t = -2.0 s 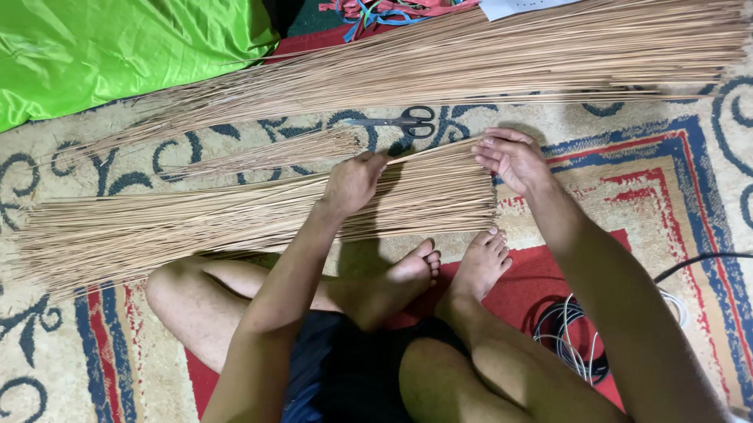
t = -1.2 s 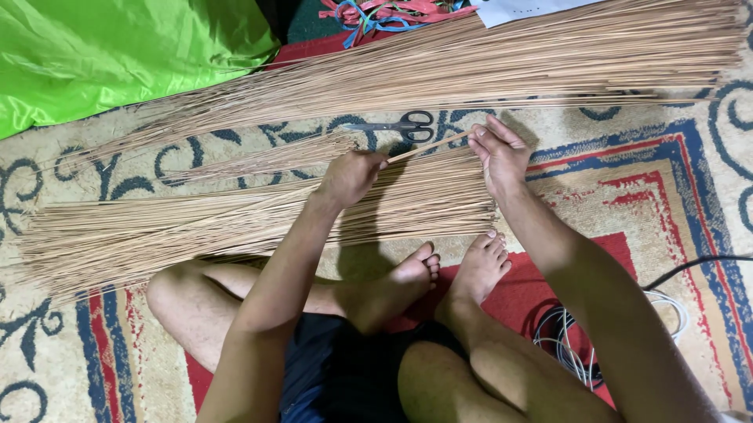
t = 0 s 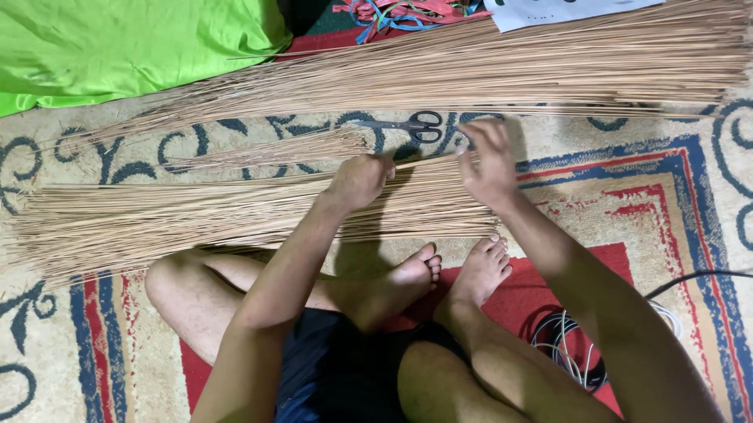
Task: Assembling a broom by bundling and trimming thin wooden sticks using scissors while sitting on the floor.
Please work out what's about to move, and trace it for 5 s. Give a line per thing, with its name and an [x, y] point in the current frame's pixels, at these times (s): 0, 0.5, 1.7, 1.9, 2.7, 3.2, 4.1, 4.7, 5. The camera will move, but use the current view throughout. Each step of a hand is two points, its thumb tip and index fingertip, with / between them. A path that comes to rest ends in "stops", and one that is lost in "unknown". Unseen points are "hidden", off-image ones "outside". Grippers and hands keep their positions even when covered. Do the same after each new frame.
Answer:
small bunch of thin wooden sticks: [264, 200] [315, 190] [425, 173] [431, 175] [497, 177] [521, 174] [539, 176] [547, 179] [549, 188]
left hand: [385, 177]/[385, 183] [369, 190]/[370, 190] [351, 196]/[357, 192] [362, 195]/[366, 192] [385, 195]/[391, 193] [364, 194]/[368, 191] [356, 194]/[360, 191] [369, 208]/[367, 198] [349, 184]/[347, 167]
right hand: [464, 148]/[457, 124] [449, 183]/[442, 178] [449, 180]/[441, 177] [442, 184]/[428, 178] [417, 194]/[414, 191] [445, 186]/[440, 184] [451, 187]/[441, 185] [440, 185]/[431, 187] [417, 190]/[414, 199]

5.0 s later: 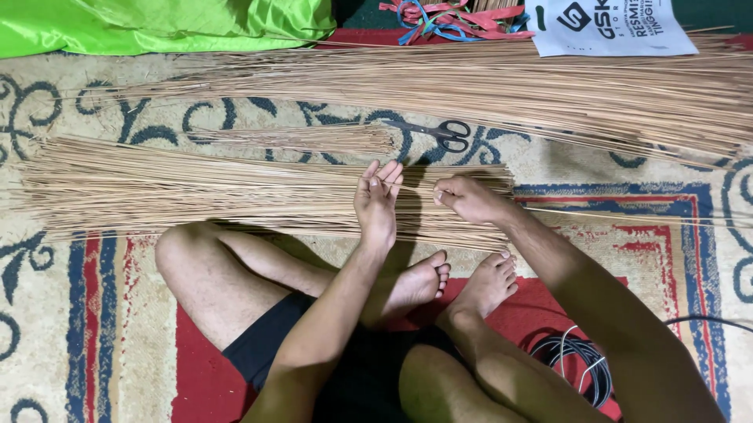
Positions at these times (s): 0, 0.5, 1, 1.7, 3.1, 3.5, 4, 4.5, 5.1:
black-handled scissors: [434, 132] [435, 132] [438, 135] [388, 136] [384, 145] [431, 123] [436, 132] stops
small bunch of thin wooden sticks: [574, 213] [555, 206] [518, 197] [508, 207] [513, 205] [521, 203] [526, 198] [502, 184] [458, 179]
left hand: [375, 180]/[375, 163] [369, 175]/[374, 163] [368, 168]/[376, 158] [376, 164]/[384, 154] [377, 171]/[385, 162] [362, 170]/[370, 160] [342, 160]/[349, 149] [315, 148]/[258, 144] [346, 178]/[349, 176]
right hand: [442, 196]/[437, 205] [451, 152]/[455, 153] [452, 158]/[461, 150] [416, 153]/[429, 144] [400, 154]/[407, 142] [444, 139]/[449, 128] [406, 174]/[411, 182] [422, 179]/[417, 182] [454, 188]/[446, 186]

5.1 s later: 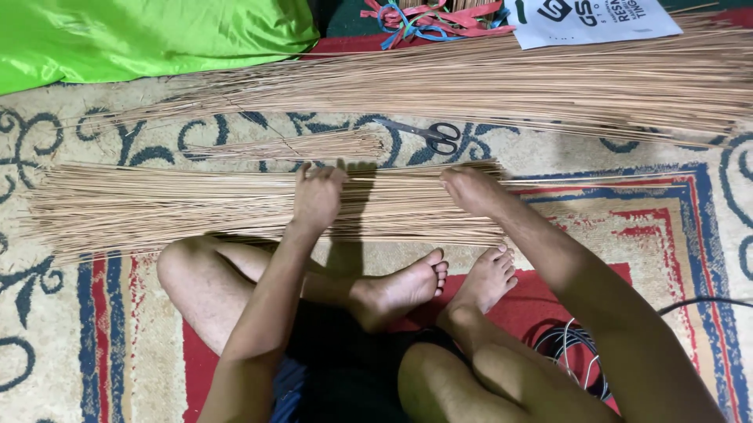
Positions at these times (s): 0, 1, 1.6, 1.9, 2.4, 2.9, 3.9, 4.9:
small bunch of thin wooden sticks: [449, 179] [337, 188] hidden hidden hidden hidden hidden hidden
small bunch of thin wooden sticks: hidden hidden hidden hidden hidden hidden [393, 101] [412, 127]
short thin stick piece: [278, 133] [278, 133] [278, 133] [278, 133] [278, 133] [250, 122] hidden hidden
left hand: [338, 185]/[341, 183] [371, 198]/[373, 198] [347, 201]/[350, 201] [347, 204]/[349, 200] [325, 180]/[325, 176] [271, 138]/[272, 140] [308, 151]/[312, 147] [343, 152]/[345, 142]
right hand: [446, 187]/[439, 186] [436, 191]/[434, 188] [452, 196]/[448, 195] [449, 197]/[449, 199] [444, 193]/[443, 188] [402, 178]/[402, 170] [376, 118]/[379, 112] [386, 134]/[386, 129]

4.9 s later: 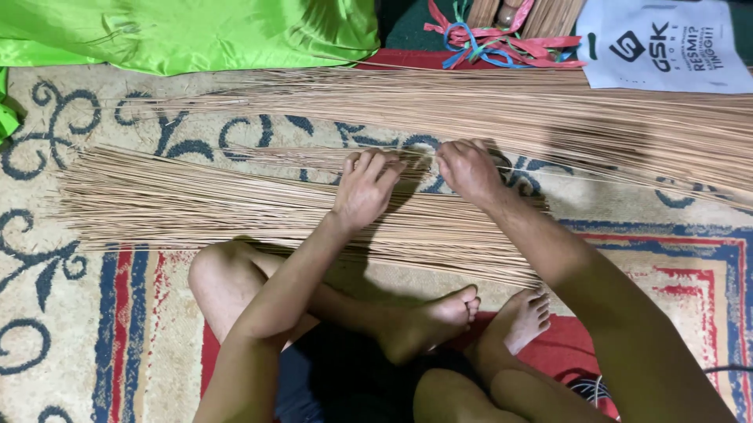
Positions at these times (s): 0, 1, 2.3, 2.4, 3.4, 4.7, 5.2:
small bunch of thin wooden sticks: [468, 157] [458, 226] [340, 220] [330, 214] [329, 210] [341, 212] [336, 209]
left hand: [397, 177]/[402, 168] [450, 235]/[448, 235] [433, 230]/[435, 229] [429, 222]/[430, 226] [447, 224]/[448, 226] [452, 202]/[451, 206] [449, 199]/[443, 205]
right hand: [439, 161]/[440, 156] [464, 231]/[461, 230] [489, 235]/[484, 233] [501, 230]/[495, 227] [548, 230]/[548, 231] [573, 192]/[591, 183] [568, 191]/[583, 184]

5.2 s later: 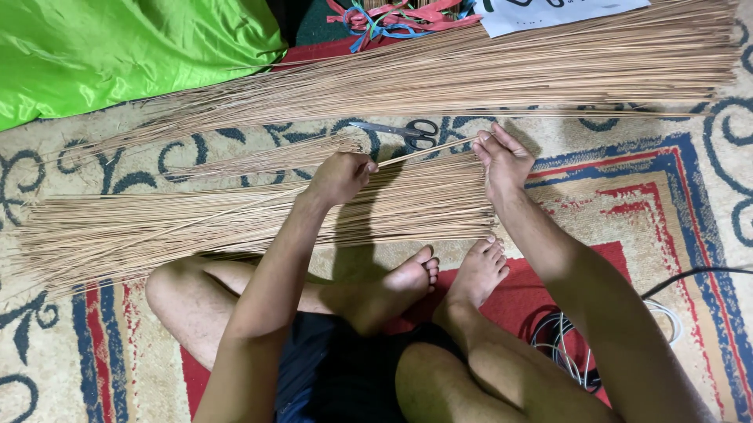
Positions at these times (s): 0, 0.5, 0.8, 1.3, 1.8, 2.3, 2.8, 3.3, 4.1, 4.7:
small bunch of thin wooden sticks: [268, 201] [268, 210] [299, 207] [333, 201] [366, 188] [420, 177] [459, 180] [494, 185] [519, 190] [512, 180]
left hand: [373, 168]/[370, 176] [381, 176]/[380, 183] [391, 193]/[389, 197] [369, 200]/[374, 199] [353, 198]/[354, 200] [344, 200]/[345, 199] [368, 201]/[370, 200] [382, 202]/[384, 201] [360, 202]/[364, 204] [347, 175]/[347, 157]
right hand: [481, 135]/[494, 125] [480, 131]/[490, 105] [412, 192]/[409, 191] [425, 197]/[414, 194] [447, 186]/[438, 180] [449, 183]/[438, 177] [426, 191]/[413, 184] [415, 197]/[407, 193] [389, 200]/[390, 206] [376, 179]/[375, 188]

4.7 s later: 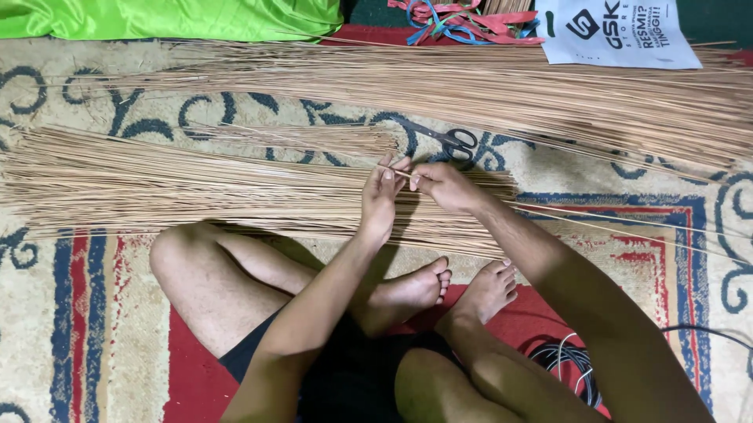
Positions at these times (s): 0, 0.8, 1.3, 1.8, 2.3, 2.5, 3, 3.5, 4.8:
black-handled scissors: [442, 137] [443, 140] [431, 134] [388, 143] [387, 145] [388, 145] [381, 149] [452, 137] [454, 141]
small bunch of thin wooden sticks: [560, 214] [542, 205] [522, 202] [528, 214] [527, 215] [526, 217] [523, 216] [536, 211] [519, 209]
left hand: [389, 172]/[391, 154] [375, 163]/[380, 150] [375, 158]/[380, 145] [378, 160]/[388, 152] [379, 163]/[389, 154] [379, 163]/[389, 155] [377, 165]/[384, 156] [369, 165]/[375, 152] [405, 176]/[400, 175]
right hand: [419, 183]/[415, 192] [456, 158]/[464, 142] [440, 169]/[454, 144] [410, 153]/[423, 142] [410, 158]/[418, 140] [410, 154]/[416, 139] [395, 157]/[405, 141] [474, 154]/[473, 148] [430, 198]/[418, 195]

